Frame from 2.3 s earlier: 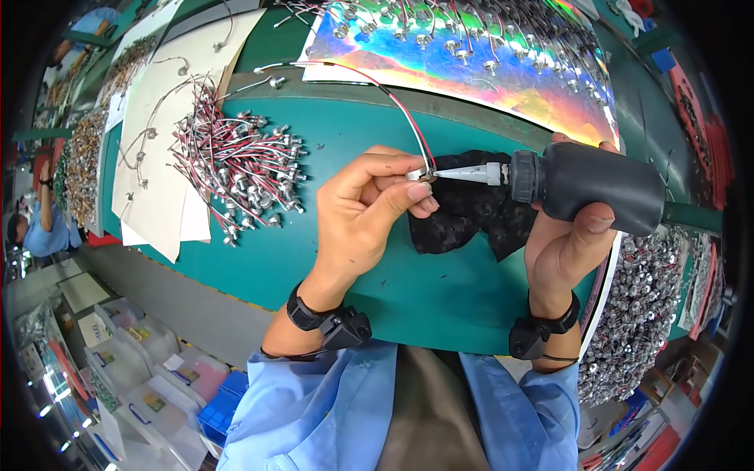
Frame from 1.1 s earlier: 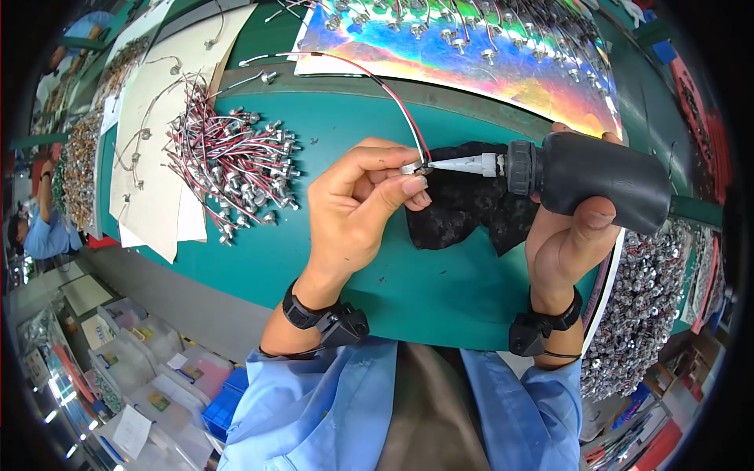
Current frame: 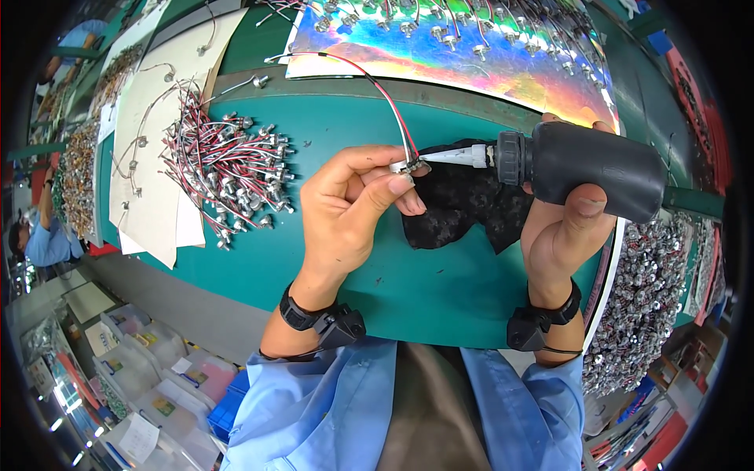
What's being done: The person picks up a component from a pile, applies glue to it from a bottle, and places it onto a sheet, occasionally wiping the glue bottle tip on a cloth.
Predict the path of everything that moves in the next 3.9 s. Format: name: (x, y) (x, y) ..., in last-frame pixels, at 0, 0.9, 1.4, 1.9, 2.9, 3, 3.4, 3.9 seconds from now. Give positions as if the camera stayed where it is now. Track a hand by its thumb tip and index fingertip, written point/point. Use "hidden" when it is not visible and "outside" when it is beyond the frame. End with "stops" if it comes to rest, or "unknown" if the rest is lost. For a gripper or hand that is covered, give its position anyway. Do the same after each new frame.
dark glue bottle with white nozzle: (580, 167) (609, 166) (587, 174) (584, 174) (684, 180) (688, 178) (709, 188) (714, 195)
metal component with red and white wires: (408, 166) (403, 167) (410, 173) (412, 174) (381, 137) (350, 109) (455, 16) (491, 46)
left hand: (400, 178)/(401, 151) (404, 182)/(392, 157) (411, 190)/(401, 165) (413, 191)/(402, 167) (385, 149)/(371, 128) (356, 116)/(343, 100) (460, 22)/(448, 17) (493, 55)/(483, 46)
right hand: (605, 204)/(598, 123) (642, 201)/(623, 124) (620, 217)/(609, 123) (605, 216)/(608, 123) (706, 207)/(690, 151) (715, 209)/(701, 156) unknown

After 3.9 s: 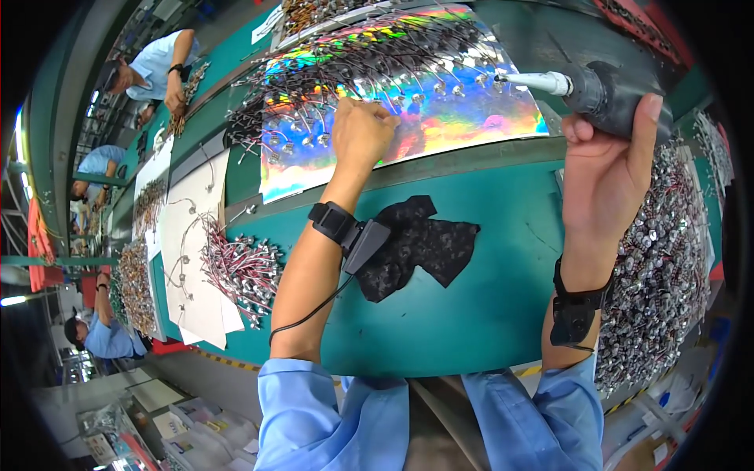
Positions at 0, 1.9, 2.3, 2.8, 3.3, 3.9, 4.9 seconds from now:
dark glue bottle with white nozzle: (613, 100) (483, 181) (486, 178) (490, 176) (494, 178) (481, 182) (476, 231)
metal component with red and white wires: hidden hidden (250, 262) (170, 313) (188, 296) (297, 255) (358, 250)
left hand: (394, 124)/(385, 120) (280, 275)/(275, 272) (250, 268)/(248, 262) (169, 320)/(160, 314) (189, 297)/(186, 292) (290, 261)/(296, 252) (360, 260)/(355, 244)
right hand: (657, 111)/(628, 83) (508, 163)/(484, 166) (512, 161)/(488, 162) (515, 160)/(494, 158) (519, 160)/(497, 158) (511, 166)/(485, 163) (483, 259)/(494, 181)

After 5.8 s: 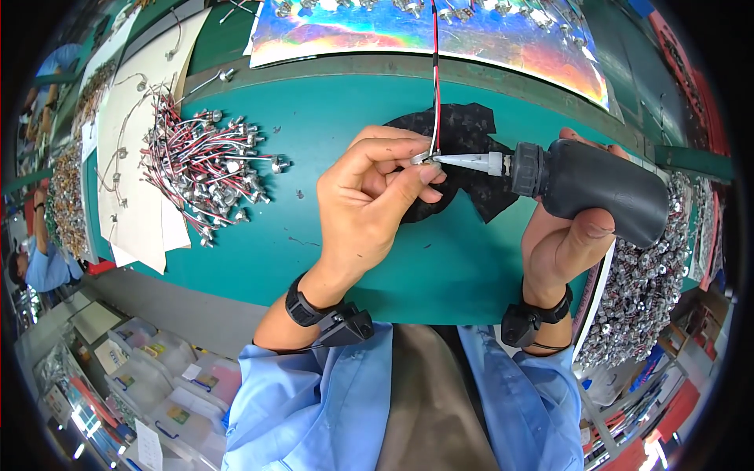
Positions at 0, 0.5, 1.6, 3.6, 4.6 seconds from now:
dark glue bottle with white nozzle: (589, 185) hidden (589, 189) (637, 155) (611, 137)
metal component with red and white wires: (424, 156) (423, 158) (422, 156) (479, 24) hidden

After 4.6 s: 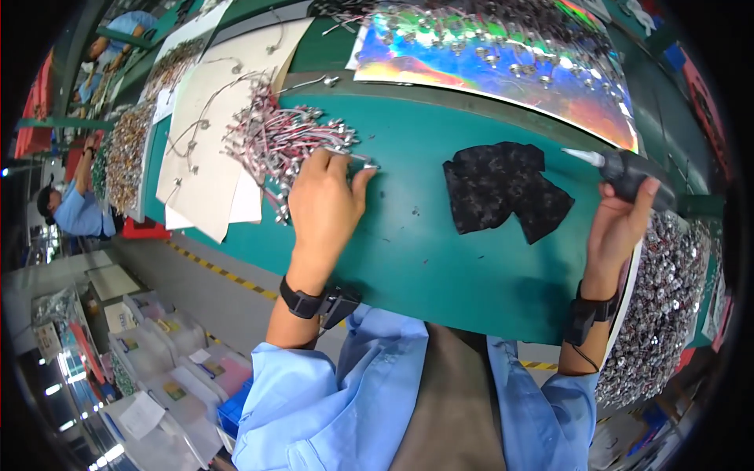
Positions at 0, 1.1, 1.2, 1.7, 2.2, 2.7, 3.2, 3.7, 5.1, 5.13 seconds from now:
dark glue bottle with white nozzle: (630, 177) (624, 198) (623, 199) (610, 213) (606, 213) (606, 211) (607, 211) (607, 205) (664, 200) (664, 200)
metal component with red and white wires: (368, 166) (481, 163) (484, 163) (491, 180) (491, 182) (491, 182) (492, 181) (492, 181) (549, 73) (547, 73)
left hand: (358, 172)/(345, 170) (475, 173)/(479, 152) (477, 176)/(482, 155) (483, 191)/(488, 174) (483, 193)/(488, 177) (486, 195)/(489, 175) (484, 192)/(489, 174) (482, 191)/(486, 174) (549, 83)/(544, 67) (545, 82)/(539, 67)
right hand: (656, 184)/(640, 161) (645, 215)/(633, 174) (643, 220)/(632, 173) (617, 239)/(628, 181) (615, 241)/(623, 178) (615, 240)/(623, 177) (616, 238)/(624, 177) (616, 229)/(626, 173) (674, 200)/(662, 192) (674, 200)/(662, 191)

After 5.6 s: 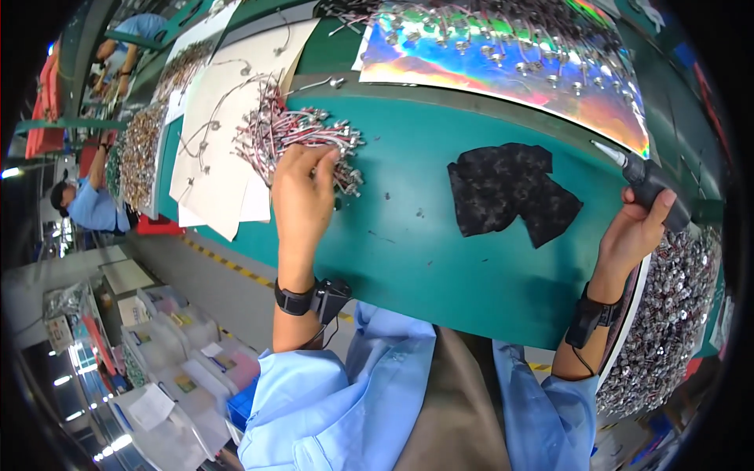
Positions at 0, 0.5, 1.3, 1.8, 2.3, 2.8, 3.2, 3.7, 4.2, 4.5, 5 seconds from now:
dark glue bottle with white nozzle: (650, 186) (630, 182) (635, 184) (638, 185) (637, 184) (614, 225) (601, 231) (596, 232) (601, 233) stops
metal component with red and white wires: hidden (358, 179) (311, 157) (412, 218) (397, 217) (425, 190) (468, 204) (475, 206) stops
left hand: (340, 161)/(332, 157) (362, 183)/(352, 174) (322, 157)/(304, 119) (422, 226)/(413, 200) (404, 227)/(391, 209) (426, 201)/(433, 186) (465, 214)/(466, 197) (473, 215)/(473, 197) stops
right hand: (670, 196)/(654, 179) (653, 189)/(637, 173) unknown

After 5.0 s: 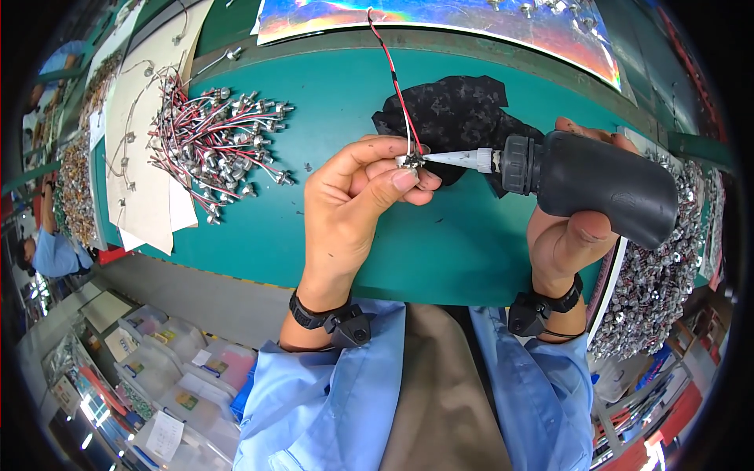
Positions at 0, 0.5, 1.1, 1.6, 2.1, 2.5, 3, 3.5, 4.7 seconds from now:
dark glue bottle with white nozzle: (590, 180) (592, 171) (683, 168) (684, 171) (678, 159) (676, 155) (675, 153) (671, 150) (676, 156)
metal component with red and white wires: (411, 161) (405, 162) outside (531, 14) outside hidden hidden hidden hidden
left hand: (406, 174)/(409, 147) (396, 175)/(404, 144) outside (533, 13)/(527, 1) (483, 2)/outside (538, 44)/(536, 25) (542, 46)/(541, 28) (540, 38)/(536, 17) (545, 33)/(544, 24)
right hand: (600, 238)/(611, 123) (607, 221)/(610, 115) (700, 186)/(688, 167) (699, 181)/(683, 162) (695, 171)/(681, 153) (693, 166)/(680, 150) (691, 166)/(677, 148) stops

